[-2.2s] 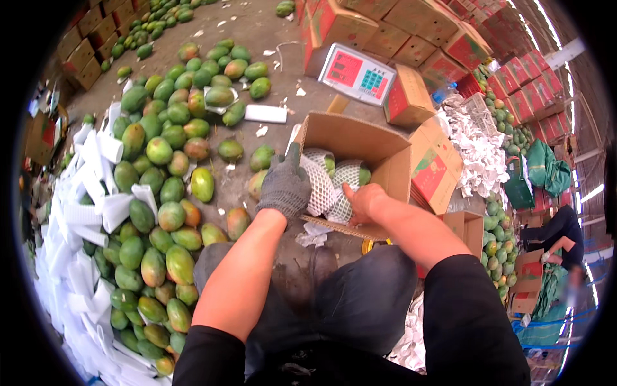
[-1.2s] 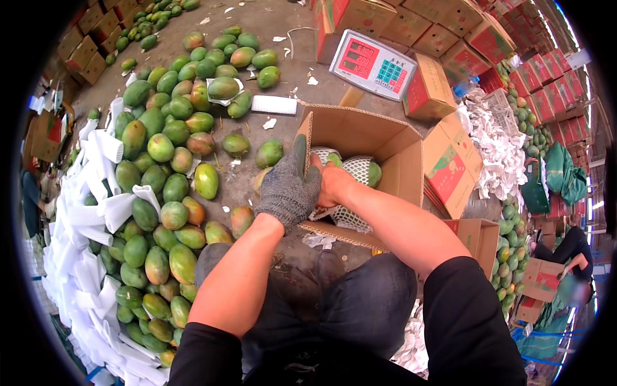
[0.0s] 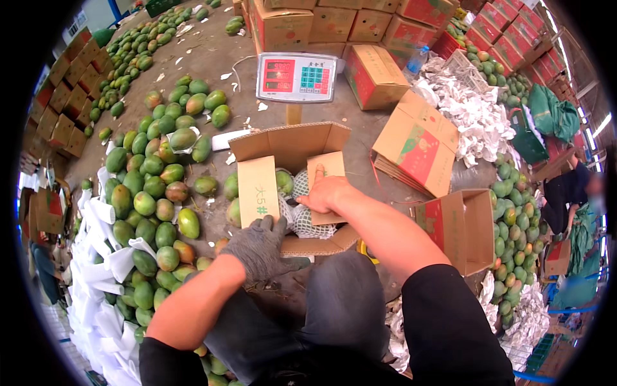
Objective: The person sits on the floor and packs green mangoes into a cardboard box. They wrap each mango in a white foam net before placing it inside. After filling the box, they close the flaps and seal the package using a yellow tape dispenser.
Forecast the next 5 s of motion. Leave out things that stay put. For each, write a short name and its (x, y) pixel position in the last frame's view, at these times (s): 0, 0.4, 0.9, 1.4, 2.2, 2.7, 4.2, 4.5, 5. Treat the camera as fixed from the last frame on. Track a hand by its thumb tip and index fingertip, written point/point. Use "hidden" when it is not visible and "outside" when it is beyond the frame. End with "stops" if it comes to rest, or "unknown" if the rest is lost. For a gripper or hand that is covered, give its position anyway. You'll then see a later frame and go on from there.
cardboard box with red and green print: (292, 188) (287, 187) (267, 185) stops
large mango in white foam net: (286, 210) (286, 210) (239, 203) (178, 194) (199, 193) (205, 191) (328, 176) (204, 203) (215, 193)
left hand: (298, 259)/(277, 221) (285, 225)/(268, 193) (227, 196)/(221, 174) (212, 196)/(213, 160) (197, 185)/(220, 164) (191, 187)/(216, 166) (252, 167)/(290, 154) (143, 211)/(176, 175) (155, 201)/(193, 169)
right hand: (301, 200)/(320, 166) (308, 205)/(305, 189) (247, 225)/(259, 179) (265, 133)/(252, 133) (304, 202)/(311, 188) (287, 182)/(298, 185) (366, 210)/(356, 141) (277, 197)/(278, 174) (303, 219)/(303, 208)

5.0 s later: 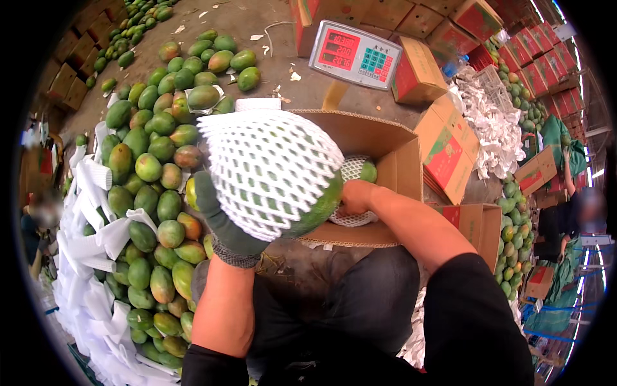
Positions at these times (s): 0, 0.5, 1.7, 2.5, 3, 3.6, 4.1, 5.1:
cardboard box with red and green print: (366, 174) (366, 174) (343, 180) (342, 179) (339, 182) (341, 183) (335, 184) (321, 186)
large mango in white foam net: (275, 174) (355, 179) (341, 184) hidden hidden hidden hidden hidden
yellow tape dispenser: (384, 245) (384, 245) (384, 245) (384, 245) (387, 240) (390, 235) (385, 227) (265, 118)
left hand: (189, 175)/(243, 137) (322, 175)/(287, 138) (356, 246)/(329, 202) (335, 230)/(338, 175) (328, 231)/(336, 180) (319, 224)/(336, 172) (331, 226)/(336, 173) (344, 205)/(345, 176)
right hand: (339, 207)/(339, 195) (367, 180)/(364, 151) (360, 184)/(361, 189) (357, 224)/(355, 200) (335, 155)/(343, 151) (373, 243)/(381, 229) (386, 235)/(394, 221) (258, 100)/(265, 91)

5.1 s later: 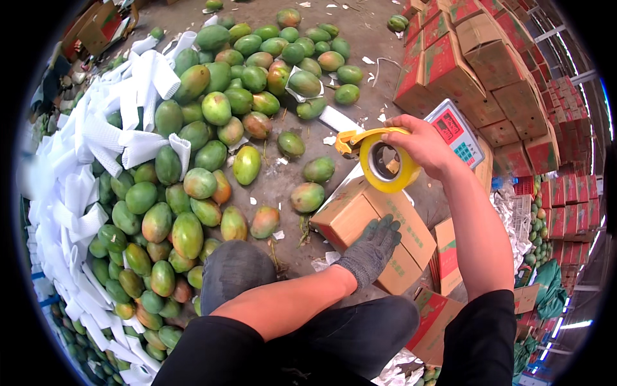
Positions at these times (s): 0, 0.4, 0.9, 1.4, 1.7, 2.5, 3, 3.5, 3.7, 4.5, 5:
cardboard box with red and green print: (374, 232) (369, 228) (369, 228) (389, 233) (394, 240) (395, 239) (412, 255) (399, 234) (400, 236) (332, 205) (354, 227)
yellow tape dispenser: (382, 157) (330, 155) (367, 190) (423, 218) (447, 240) (434, 295) (409, 315) (419, 279) (418, 278) (381, 321) (384, 298)
left hand: (383, 256)/(396, 234) (386, 256)/(398, 236) (385, 256)/(394, 235) (397, 243)/(394, 233) (387, 194)/(385, 177) (399, 292)/(404, 273) (405, 296)/(425, 282) (379, 292)/(390, 275) (383, 293)/(394, 281) (325, 161)/(318, 165) (325, 188)/(334, 190)
right hand: (386, 139)/(388, 132) (317, 148)/(327, 142) (393, 208)/(385, 192) (408, 233)/(399, 211) (413, 250)/(405, 228) (402, 297)/(404, 283) (403, 310)/(400, 304) (411, 277)/(407, 269) (407, 274)/(404, 264) (373, 316)/(372, 302) (362, 285)/(362, 272)

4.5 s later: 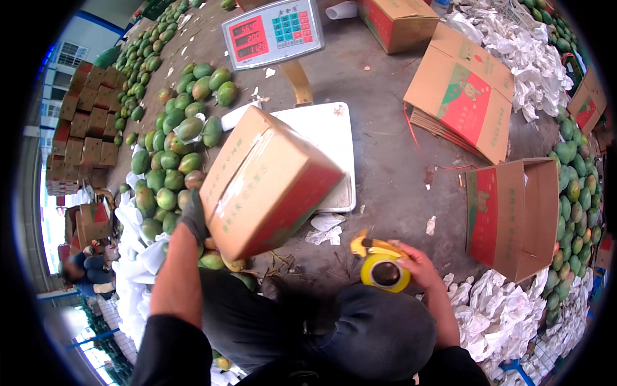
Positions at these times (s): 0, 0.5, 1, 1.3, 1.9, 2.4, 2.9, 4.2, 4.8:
cardboard box with red and green print: (268, 183) (292, 185) (268, 171) (310, 176) (304, 179) (282, 158) (280, 159) (236, 190) (236, 190)
yellow tape dispenser: (383, 267) (341, 241) (293, 253) (342, 254) (329, 259) (402, 262) (428, 232) (426, 251) (256, 349)
left hand: (199, 175)/(216, 174) (209, 192)/(229, 181) (316, 133)/(294, 109) (356, 205)/(375, 162) (366, 196)/(374, 150) (264, 80)/(245, 85) (266, 96)/(245, 80) (344, 292)/(343, 275) (254, 363)/(255, 319)
right hand: (395, 258)/(389, 240) (329, 238)/(336, 220) (287, 243)/(288, 227) (342, 257)/(345, 235) (340, 276)/(335, 245) (423, 254)/(419, 244) (449, 210)/(445, 191) (432, 249)/(451, 221) (284, 345)/(250, 318)

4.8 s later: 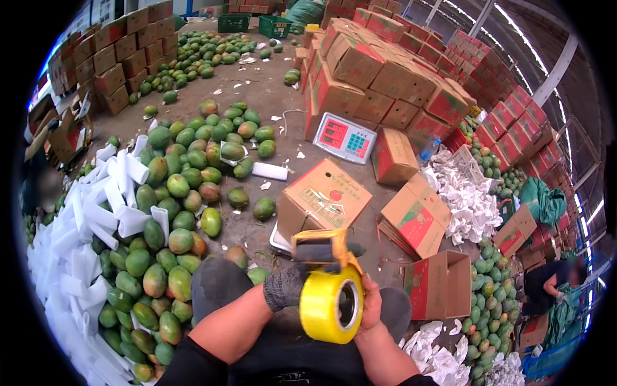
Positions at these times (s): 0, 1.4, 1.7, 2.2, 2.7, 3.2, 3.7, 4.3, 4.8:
yellow tape dispenser: (330, 292) (341, 286) (343, 286) (344, 287) (348, 292) (356, 288) (363, 295) stops
left hand: (336, 296)/(350, 258) (344, 287)/(349, 277) (347, 284)/(351, 277) (342, 285)/(343, 270) (345, 291)/(344, 248) (338, 291)/(357, 261) (344, 301)/(371, 277) stops
right hand: (368, 270)/(338, 264) (358, 249)/(351, 245) (364, 240)/(356, 244) (365, 242)/(355, 245) (364, 246)/(349, 257) (379, 281)/(379, 272) (383, 292)/(381, 279) (383, 291)/(383, 285) (382, 293)/(382, 286)

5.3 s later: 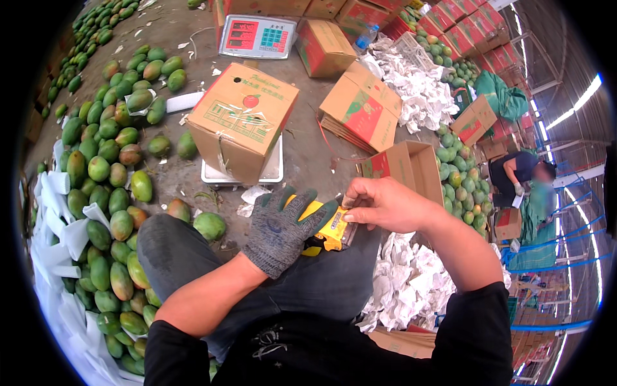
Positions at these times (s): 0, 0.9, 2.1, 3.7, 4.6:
yellow tape dispenser: (323, 225) (320, 229) (320, 229) (305, 226) (277, 221)
left hand: (304, 236)/(331, 207) (307, 242)/(329, 211) (307, 248)/(327, 213) (295, 242)/(304, 192) (282, 217)/(282, 185)
right hand: (348, 219)/(351, 209) (340, 247)/(341, 200) (342, 248)/(338, 200) (353, 287)/(344, 258) (292, 203)/(267, 197)

